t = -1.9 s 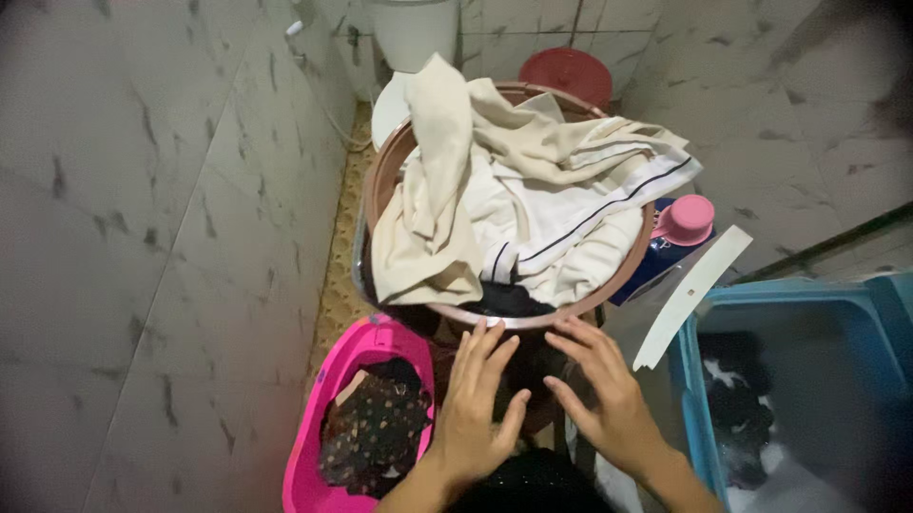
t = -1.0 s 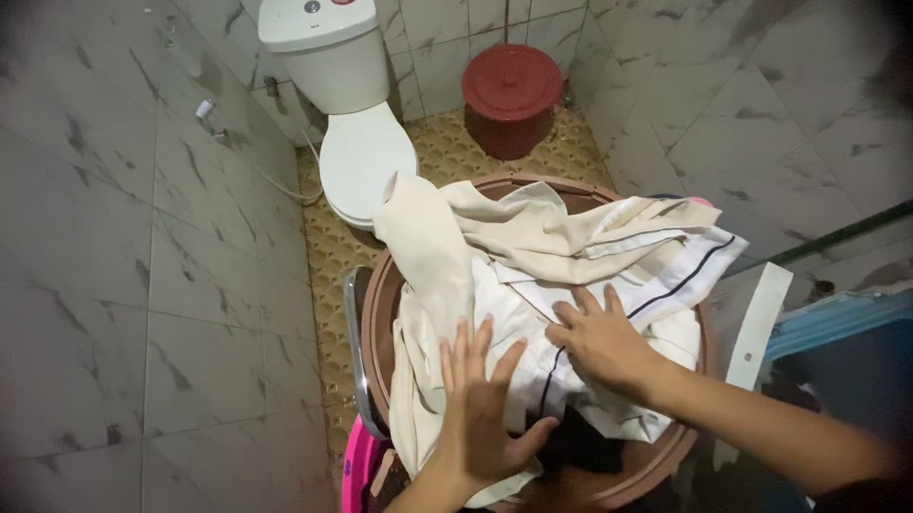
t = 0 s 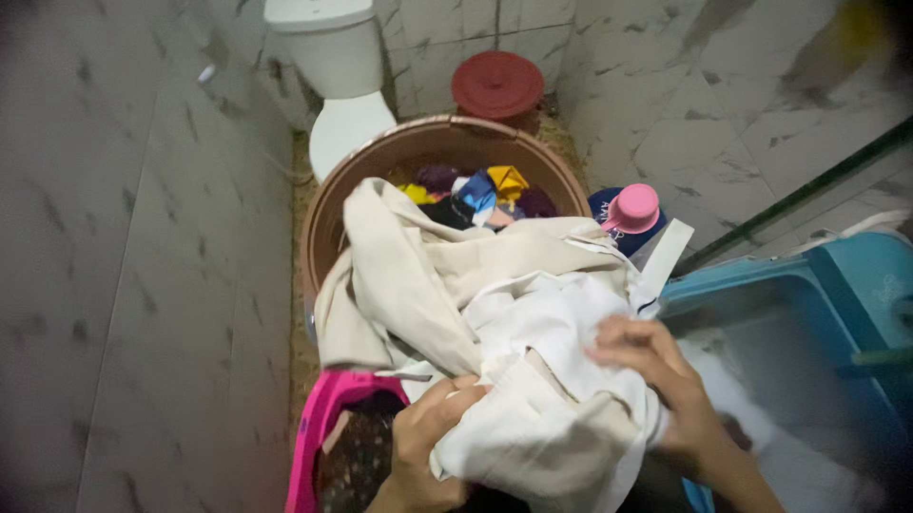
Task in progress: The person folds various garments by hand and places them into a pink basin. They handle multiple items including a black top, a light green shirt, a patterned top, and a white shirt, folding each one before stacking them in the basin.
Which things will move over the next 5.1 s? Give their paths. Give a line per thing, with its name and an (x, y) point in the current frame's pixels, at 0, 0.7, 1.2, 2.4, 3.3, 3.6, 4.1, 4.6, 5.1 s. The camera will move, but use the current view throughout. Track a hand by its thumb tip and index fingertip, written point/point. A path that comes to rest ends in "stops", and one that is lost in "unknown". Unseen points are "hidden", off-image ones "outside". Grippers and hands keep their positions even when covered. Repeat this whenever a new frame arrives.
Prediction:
cream trousers with striped white waistband: (492, 335) (484, 490) outside (416, 498) outside outside outside outside outside
plain white garment: hidden hidden (514, 389) (493, 499) outside outside (446, 504) (440, 489) (438, 505)
left hand: (486, 443)/(484, 387) outside outside outside outside outside outside outside outside
right hand: (600, 417)/(598, 357) outside/(612, 468) outside/(486, 480) (477, 496)/(466, 466) outside outside (495, 488)/(453, 459) (408, 504)/(374, 499) outside

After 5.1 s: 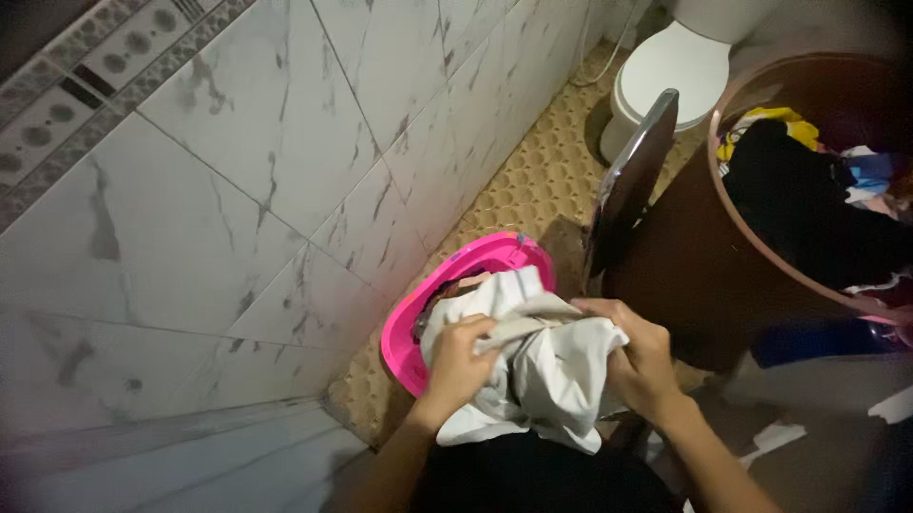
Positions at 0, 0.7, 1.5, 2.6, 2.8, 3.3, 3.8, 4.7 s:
cream trousers with striped white waistband: (492, 328) (443, 332) (538, 348) (694, 377) (699, 383) (657, 360) (667, 376) (666, 393)
plain white garment: (564, 373) (546, 328) (508, 280) stops
left hand: (508, 341)/(506, 320) (419, 329)/(413, 332) (512, 382)/(530, 356) (651, 361)/(688, 278) (654, 327)/(693, 290) (633, 350)/(641, 328) (635, 356)/(663, 349) (701, 387)/(715, 377)
right hand: (606, 329)/(586, 308) (596, 312)/(569, 287) (628, 334)/(596, 280) (741, 321)/(725, 300) (730, 346)/(706, 330) (737, 358)/(718, 342) (706, 392)/(706, 360) (691, 416)/(683, 385)

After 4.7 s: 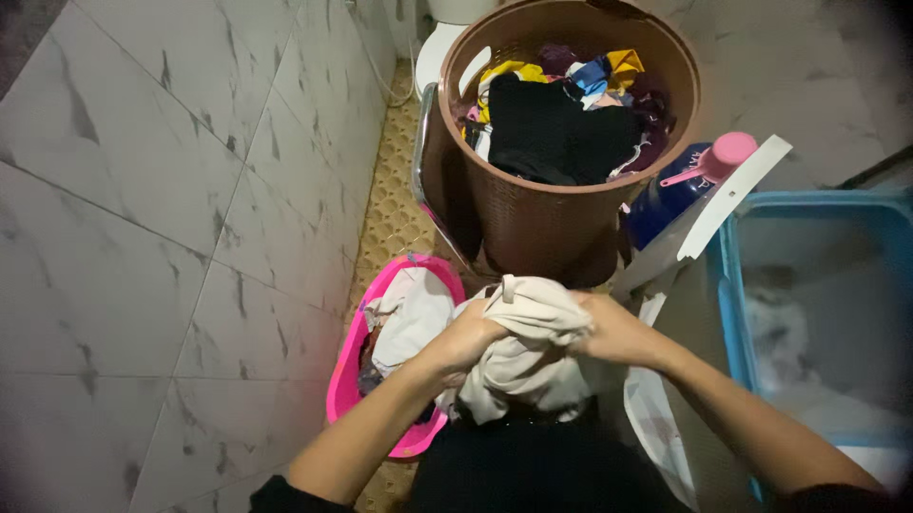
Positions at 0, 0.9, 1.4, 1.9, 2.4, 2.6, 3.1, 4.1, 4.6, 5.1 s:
cream trousers with striped white waistband: (525, 342) (533, 325) (525, 338) (523, 323) (543, 337) (527, 327) (540, 336) (542, 333) (555, 349) (534, 338)
left hand: (531, 325)/(544, 308) (501, 349)/(505, 318) (517, 329)/(530, 318) (503, 319)/(516, 304) (522, 353)/(517, 326) (509, 322)/(522, 311) (526, 368)/(518, 331) (510, 338)/(513, 320) (548, 370)/(544, 324) (519, 342)/(527, 319)
right hand: (561, 347)/(547, 324) (575, 329)/(554, 313) (558, 341)/(546, 315) (549, 359)/(539, 331) (570, 324)/(548, 307) (550, 356)/(538, 328) (565, 328)/(540, 313) (553, 349)/(540, 312) (566, 343)/(551, 314) (561, 345)/(554, 326)

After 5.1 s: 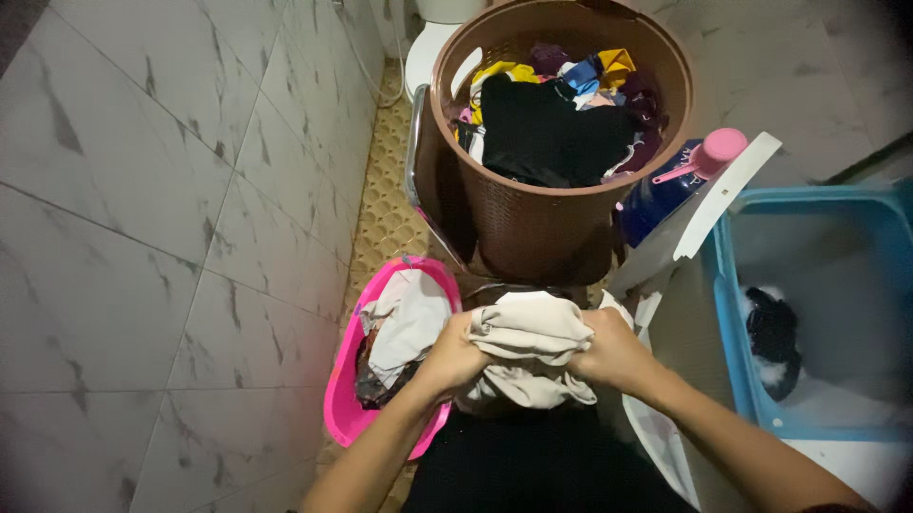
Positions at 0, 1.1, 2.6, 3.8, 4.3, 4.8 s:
cream trousers with striped white waistband: (531, 345) (541, 331) (562, 310) (539, 312) (519, 311) (541, 306)
left hand: (515, 350)/(523, 326) (528, 327)/(532, 297) (468, 325)/(453, 300) (450, 305)/(460, 301) (470, 285)/(427, 240) (488, 323)/(504, 323)
right hand: (558, 352)/(551, 333) (565, 335)/(586, 291) (657, 287)/(661, 248) (594, 290)/(634, 225) (569, 317)/(551, 288) (580, 264)/(597, 252)

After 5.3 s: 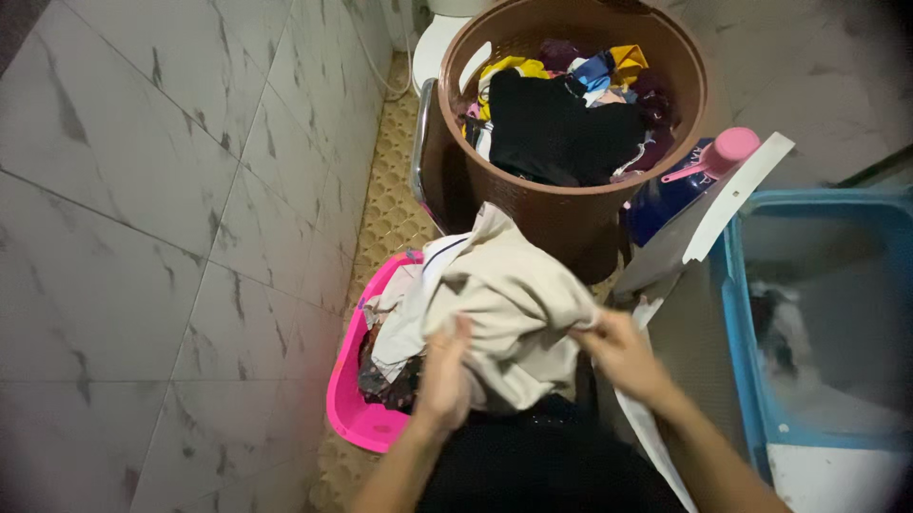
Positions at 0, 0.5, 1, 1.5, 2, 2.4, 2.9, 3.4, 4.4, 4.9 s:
cream trousers with striped white waistband: (511, 306) (537, 309) (537, 341) (508, 347) (525, 328) (521, 341) (528, 343) (518, 348) (525, 321) (514, 336)
left hand: (461, 316)/(475, 310) (540, 376)/(495, 297) (493, 308)/(514, 294) (490, 307)/(495, 313) (488, 340)/(498, 322) (467, 301)/(486, 292) (535, 356)/(519, 332) (481, 329)/(498, 307) (515, 334)/(475, 309) (479, 326)/(492, 311)
right hand: (564, 330)/(553, 323) (553, 307)/(532, 305) (561, 343)/(576, 259) (550, 313)/(538, 318) (558, 290)/(537, 291) (547, 346)/(562, 281) (570, 303)/(549, 292) (557, 311)/(563, 280) (562, 288)/(550, 295) (530, 349)/(534, 329)

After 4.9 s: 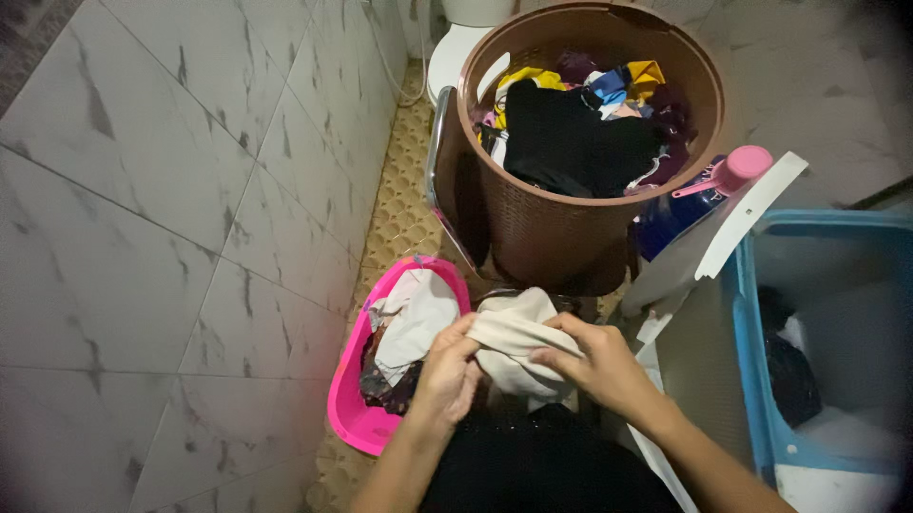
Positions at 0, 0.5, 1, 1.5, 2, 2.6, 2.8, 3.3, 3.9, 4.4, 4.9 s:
cream trousers with striped white waistband: (521, 342) (543, 346) (537, 374) (535, 356) (555, 355) (564, 367) (542, 360) (559, 361) (526, 358) (512, 348) (541, 330)
left hand: (485, 331)/(499, 316) (540, 366)/(536, 334) (507, 330)/(534, 329) (524, 330)/(536, 320) (526, 331)/(515, 311) (514, 352)/(526, 350) (503, 339)/(521, 329) (551, 379)/(529, 340) (482, 307)/(521, 318) (474, 309)/(511, 316) (510, 319)/(504, 316)
right hand: (537, 356)/(541, 336) (573, 311)/(545, 310) (543, 334)/(544, 310) (573, 339)/(560, 334) (596, 324)/(589, 318) (577, 321)/(563, 321) (557, 375)/(553, 356) (588, 337)/(565, 332) (557, 356)/(565, 319) (540, 369)/(537, 343) (567, 343)/(584, 272)

